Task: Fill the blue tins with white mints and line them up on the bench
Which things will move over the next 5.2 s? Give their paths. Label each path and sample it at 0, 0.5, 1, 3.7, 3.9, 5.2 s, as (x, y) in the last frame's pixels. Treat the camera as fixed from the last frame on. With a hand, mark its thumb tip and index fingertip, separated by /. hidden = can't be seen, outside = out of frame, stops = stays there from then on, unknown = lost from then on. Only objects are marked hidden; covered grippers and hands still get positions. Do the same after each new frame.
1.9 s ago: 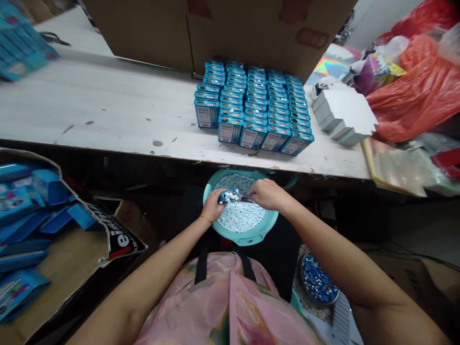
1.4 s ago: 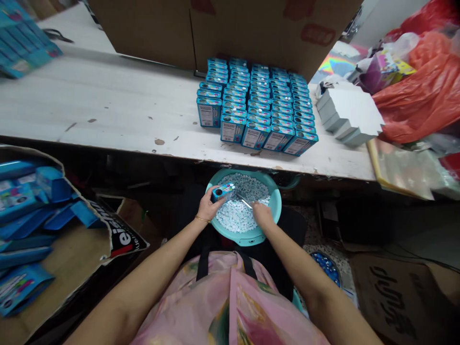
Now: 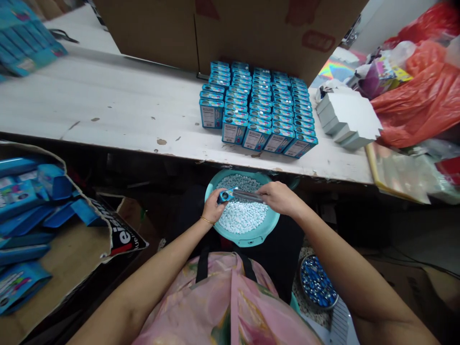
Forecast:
metal scoop: (248, 196) (236, 212) (247, 204) (237, 223) (236, 225) (252, 196)
blue mint tin: (228, 196) (219, 193) (220, 191) (210, 121) stops
blue mint tin: (86, 212) (86, 212) (86, 212) (60, 227) (31, 233) (229, 198)
left hand: (226, 202)/(226, 191) (221, 200)/(217, 188) (221, 197)/(219, 186) (60, 219)/(36, 214) (38, 232)/(21, 221) (227, 205)/(229, 192)
right hand: (265, 198)/(258, 201) (243, 216)/(239, 215) (261, 210)/(254, 208) (241, 226)/(236, 222) (238, 227)/(234, 224) (268, 196)/(263, 197)

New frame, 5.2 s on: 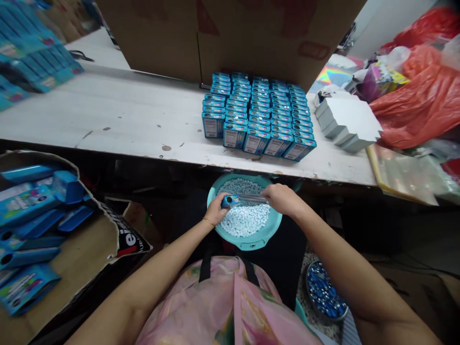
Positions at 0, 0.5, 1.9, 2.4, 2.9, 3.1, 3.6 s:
metal scoop: (252, 198) (238, 218) hidden hidden (248, 198) (245, 199) (254, 196)
blue mint tin: (231, 201) (220, 197) (219, 199) (214, 198) (228, 197) (233, 199) (228, 196)
left hand: (228, 207)/(230, 195) (222, 204)/(216, 191) (218, 209)/(217, 196) (216, 207)/(212, 194) (227, 203)/(230, 190) (229, 204)/(234, 193) (228, 202)/(228, 191)
right hand: (268, 198)/(264, 200) (245, 220)/(241, 220) unknown

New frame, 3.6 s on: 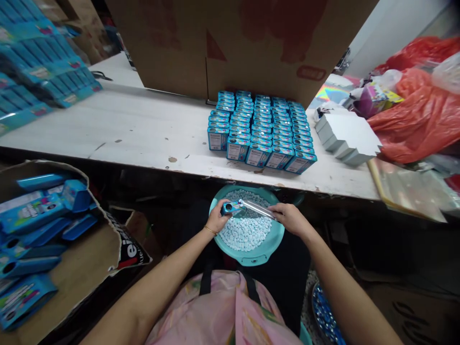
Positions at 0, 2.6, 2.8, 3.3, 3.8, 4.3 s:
metal scoop: (257, 208) hidden (246, 226) (250, 214) (259, 210) (267, 218)
blue mint tin: (231, 208) (217, 210) (218, 208) (230, 213) (229, 212) (237, 212)
left hand: (231, 214)/(231, 202) (220, 220)/(216, 208) (219, 218)/(217, 205) (229, 219)/(230, 207) (229, 220)/(227, 208) (237, 218)/(234, 206)

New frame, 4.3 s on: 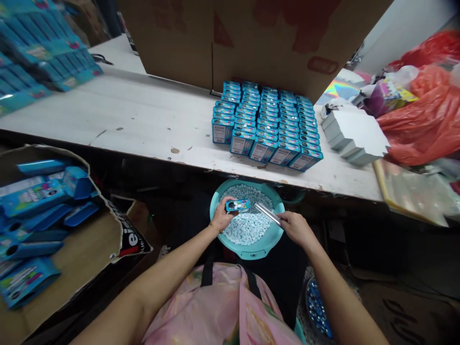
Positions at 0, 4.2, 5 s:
metal scoop: (268, 214) (244, 229) (242, 218)
blue mint tin: (238, 206) (223, 135) (223, 135)
blue mint tin: hidden (146, 180) (212, 216)
left hand: (238, 212)/(235, 200) (150, 196)/(131, 175) (214, 214)/(209, 207)
right hand: (282, 220)/(274, 217) (252, 232)/(247, 232) (257, 225)/(252, 225)

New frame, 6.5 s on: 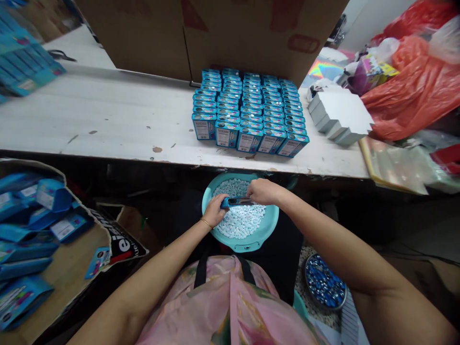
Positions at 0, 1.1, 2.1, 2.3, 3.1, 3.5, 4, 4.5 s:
metal scoop: (241, 201) hidden (249, 203) (232, 214) (239, 204) (241, 203) (234, 219) (246, 213)
blue mint tin: (228, 203) (221, 200) (215, 194) (211, 195) (222, 203) (224, 203) (215, 196) (218, 198)
left hand: (227, 209)/(230, 198) (219, 206)/(218, 195) (216, 202)/(212, 191) (213, 203)/(207, 192) (221, 208)/(222, 196) (222, 208)/(223, 196) (216, 204)/(210, 193) (216, 206)/(213, 194)

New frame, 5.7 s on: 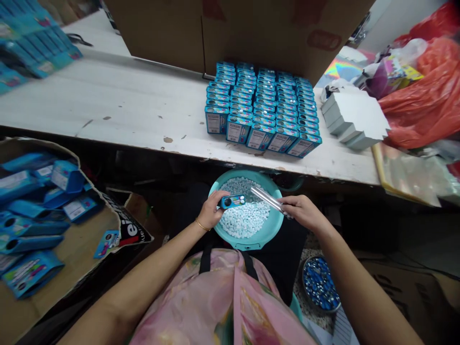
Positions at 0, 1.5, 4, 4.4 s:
metal scoop: (267, 198) (248, 204) (239, 227) (240, 225)
blue mint tin: (232, 201) (231, 200) (212, 130) (212, 130)
blue mint tin: (107, 243) (107, 243) (83, 257) (75, 256)
left hand: (225, 208)/(229, 195) (224, 207)/(229, 195) (110, 242)/(99, 237) (93, 238)/(85, 233)
right hand: (283, 208)/(273, 206) (263, 207)/(253, 205) (247, 228)/(241, 229) (244, 228)/(241, 233)

